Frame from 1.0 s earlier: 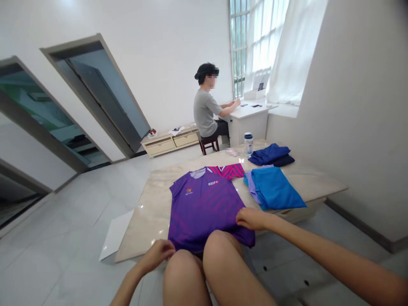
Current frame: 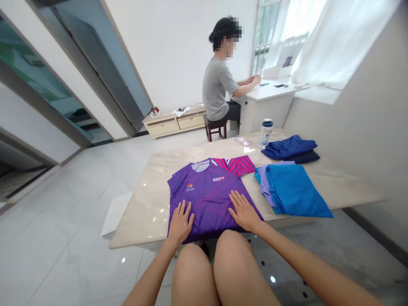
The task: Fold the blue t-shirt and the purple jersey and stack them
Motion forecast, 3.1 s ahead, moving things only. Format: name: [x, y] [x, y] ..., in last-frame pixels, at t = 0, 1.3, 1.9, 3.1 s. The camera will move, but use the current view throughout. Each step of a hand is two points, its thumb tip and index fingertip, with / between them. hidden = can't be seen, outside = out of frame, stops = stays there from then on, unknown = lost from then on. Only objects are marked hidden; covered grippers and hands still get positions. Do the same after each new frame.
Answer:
purple jersey with pink striped sleeve: [209, 198] [211, 210] [207, 212] [210, 208]
left hand: [192, 215]/[190, 204] [163, 205]/[162, 206] [149, 211]/[149, 214] [166, 189]/[165, 190]
right hand: [230, 209]/[229, 196] [227, 200]/[230, 207] [225, 199]/[228, 205] [224, 167]/[227, 169]

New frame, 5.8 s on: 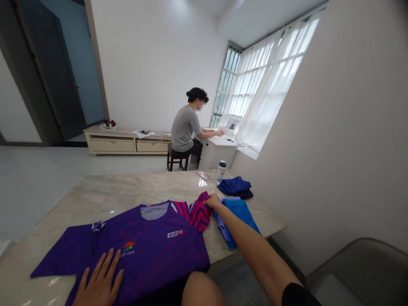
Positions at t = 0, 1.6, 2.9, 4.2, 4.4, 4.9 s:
purple jersey with pink striped sleeve: [145, 255] hidden [156, 256] [161, 236] [161, 236] [158, 233]
right hand: [202, 202]/[205, 199] [198, 221]/[195, 219] [182, 218]/[184, 214] [202, 211]/[198, 211] [195, 217]/[192, 217] [193, 233]/[188, 235]

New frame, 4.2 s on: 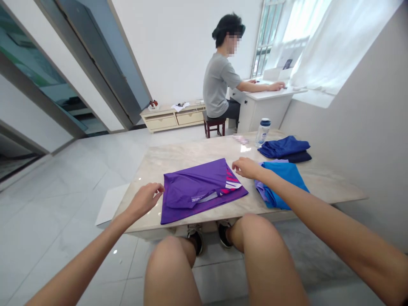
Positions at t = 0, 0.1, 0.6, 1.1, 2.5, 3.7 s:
purple jersey with pink striped sleeve: [200, 188] [200, 188] [198, 186] [197, 188] [191, 205] [193, 206]
left hand: [161, 194]/[164, 195] [174, 200]/[177, 196] [192, 214]/[191, 218] [214, 207]/[217, 208] [182, 224]/[185, 228] [187, 201]/[180, 203]
right hand: [236, 172]/[233, 172] [229, 176]/[226, 176] [228, 189]/[224, 190] [234, 182]/[236, 180] [192, 171]/[194, 174] [205, 202]/[210, 196]

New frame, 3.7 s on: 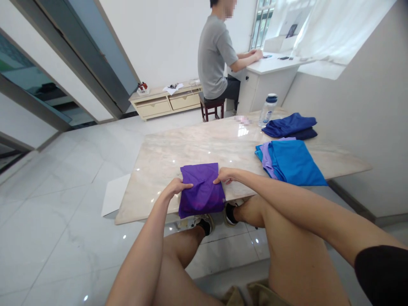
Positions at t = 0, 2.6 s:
purple jersey with pink striped sleeve: [201, 190] [355, 116]
left hand: [195, 185]/[187, 188] [188, 179]/[185, 182]
right hand: [212, 185]/[217, 179] [400, 96]/[403, 104]

